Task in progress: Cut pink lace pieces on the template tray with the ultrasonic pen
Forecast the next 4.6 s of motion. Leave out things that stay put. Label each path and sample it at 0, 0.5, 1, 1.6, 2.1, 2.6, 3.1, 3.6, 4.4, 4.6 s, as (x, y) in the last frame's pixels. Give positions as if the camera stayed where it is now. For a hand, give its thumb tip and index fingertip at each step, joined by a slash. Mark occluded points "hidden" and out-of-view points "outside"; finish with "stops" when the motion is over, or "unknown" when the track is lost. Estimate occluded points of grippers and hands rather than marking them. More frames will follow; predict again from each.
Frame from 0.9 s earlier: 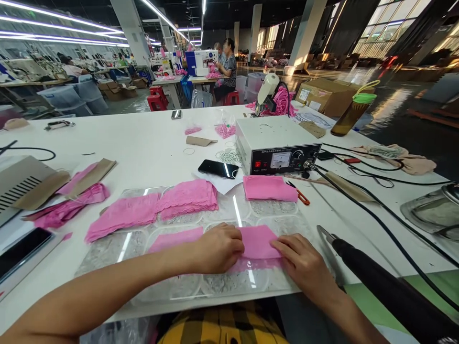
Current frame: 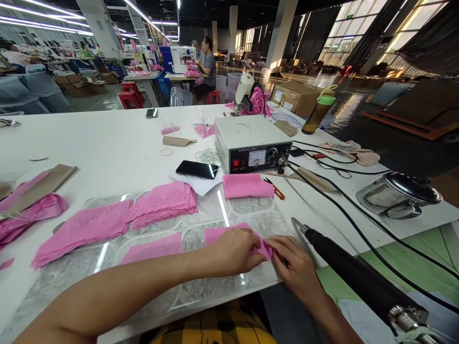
pink fabric piece: (233, 241) (231, 242) (239, 251) (244, 249) stops
pink fabric piece: (240, 239) (241, 240) (236, 245) (156, 271) (128, 280) (136, 279) (139, 282) (133, 291) (133, 279) (143, 277)
left hand: (262, 259)/(258, 255) (260, 248)/(263, 262) (235, 228)/(233, 238) (129, 259)/(142, 261) (98, 283)/(113, 284) (82, 309)/(98, 304) (80, 322)/(94, 311) (76, 328)/(91, 313) (119, 277)/(128, 266) (139, 263)/(144, 251)
right hand: (274, 247)/(261, 240) (274, 246)/(262, 239) (274, 254)/(266, 250) (194, 272)/(192, 274) (190, 263)/(187, 267) (188, 243)/(189, 244) (179, 240)/(183, 243) (133, 261)/(122, 274) (168, 277)/(155, 282) (172, 277)/(158, 282)

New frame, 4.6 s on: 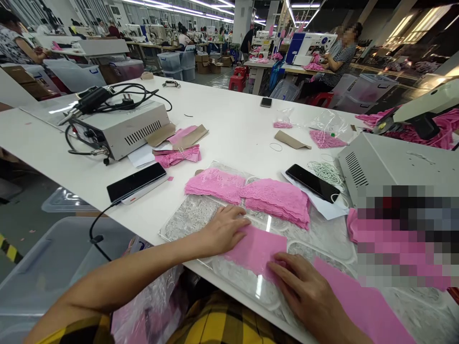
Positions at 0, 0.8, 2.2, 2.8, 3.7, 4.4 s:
pink fabric piece: (359, 304) (359, 304) (359, 304) (374, 310) (340, 295) (337, 293)
pink fabric piece: (255, 249) (256, 251) (264, 252) (274, 256) (275, 241) (275, 241)
left hand: (244, 231)/(249, 224) (237, 222)/(242, 222) (242, 232)/(250, 227) (250, 255)/(268, 249) (326, 297)/(318, 300) (323, 294)/(319, 298)
right hand: (282, 272)/(267, 265) (286, 274)/(270, 267) (303, 271)/(283, 262) (344, 297)/(325, 280) outside/(392, 331) outside/(391, 330)

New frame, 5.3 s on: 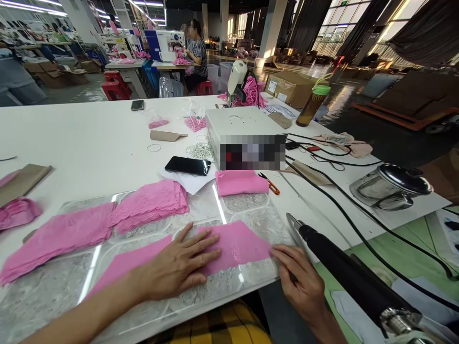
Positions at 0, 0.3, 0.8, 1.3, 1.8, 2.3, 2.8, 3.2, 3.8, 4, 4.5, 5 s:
left hand: (207, 279)/(225, 252) (206, 278)/(223, 250) (204, 274)/(220, 246) (203, 269)/(217, 243) (201, 271)/(215, 252) (194, 257)/(211, 250) (194, 240)/(198, 241) (199, 232)/(201, 234) (199, 231)/(199, 235) (198, 231)/(198, 234) (197, 231)/(199, 234) (200, 253)/(208, 253)
right hand: (283, 260)/(270, 251) (276, 250)/(273, 249) (272, 245)/(271, 247) (274, 241)/(272, 246) (272, 243)/(273, 247) (267, 259)/(258, 256) (228, 277)/(209, 283) (228, 277)/(211, 283) (227, 278)/(210, 284) (227, 278)/(211, 284) (227, 277)/(211, 284) (256, 265)/(243, 266)

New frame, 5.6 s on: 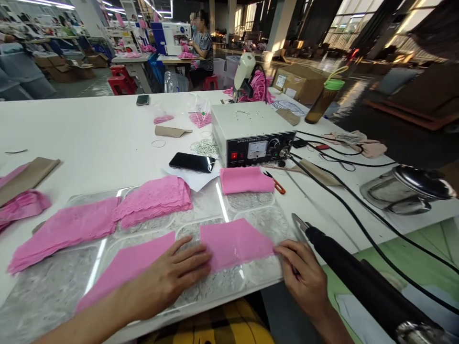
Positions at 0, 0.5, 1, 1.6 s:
black ultrasonic pen: (355, 275) (355, 275) (381, 275) (372, 273)
pink fabric piece: (233, 244) (239, 236) stops
left hand: (191, 276)/(216, 271) (227, 259)/(243, 256) (257, 268)/(273, 256) (259, 270)/(273, 260)
right hand: (287, 254)/(274, 249) (299, 259)/(295, 257) (336, 246)/(358, 230) (387, 267)/(370, 262)

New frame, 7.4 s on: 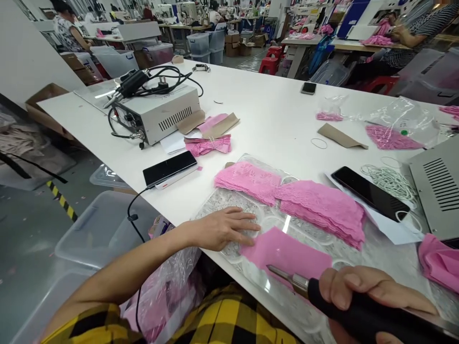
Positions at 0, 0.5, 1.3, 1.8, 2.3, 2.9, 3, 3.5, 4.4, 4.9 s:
black ultrasonic pen: hidden hidden (299, 274) (311, 266) (303, 261) (333, 260) (331, 259) (324, 257) (348, 257) (356, 253)
left hand: (235, 234)/(255, 247) (238, 239)/(256, 245) (237, 239)/(254, 244) (226, 238)/(241, 249) (228, 240)/(241, 248) (228, 246)/(246, 255) (227, 246)/(244, 255) (228, 247)/(244, 255) (226, 244)/(245, 255) (225, 243)/(244, 254)

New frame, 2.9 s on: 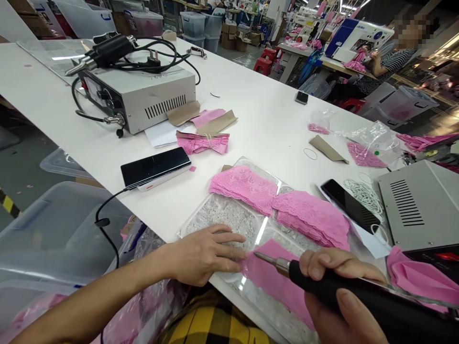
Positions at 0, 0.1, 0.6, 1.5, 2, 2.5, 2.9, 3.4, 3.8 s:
black ultrasonic pen: (355, 296) (353, 295) (347, 293) (366, 289) (374, 286) (403, 296) (399, 293) (396, 289) (444, 321)
left hand: (225, 264)/(244, 274) (224, 264)/(242, 274) (224, 265)/(242, 274) (222, 262)/(244, 275) (221, 260)/(244, 274) (268, 264)/(274, 263) (269, 261)/(271, 260) (268, 261)/(270, 260) (267, 258)/(273, 257)
right hand: (342, 283)/(342, 277) (338, 284)/(339, 277) (336, 286)/(336, 277) (351, 275)/(353, 270) (356, 274)/(361, 269) (370, 273)/(375, 266) (363, 268)/(369, 262) (356, 261)/(360, 260) (408, 292)/(409, 283)

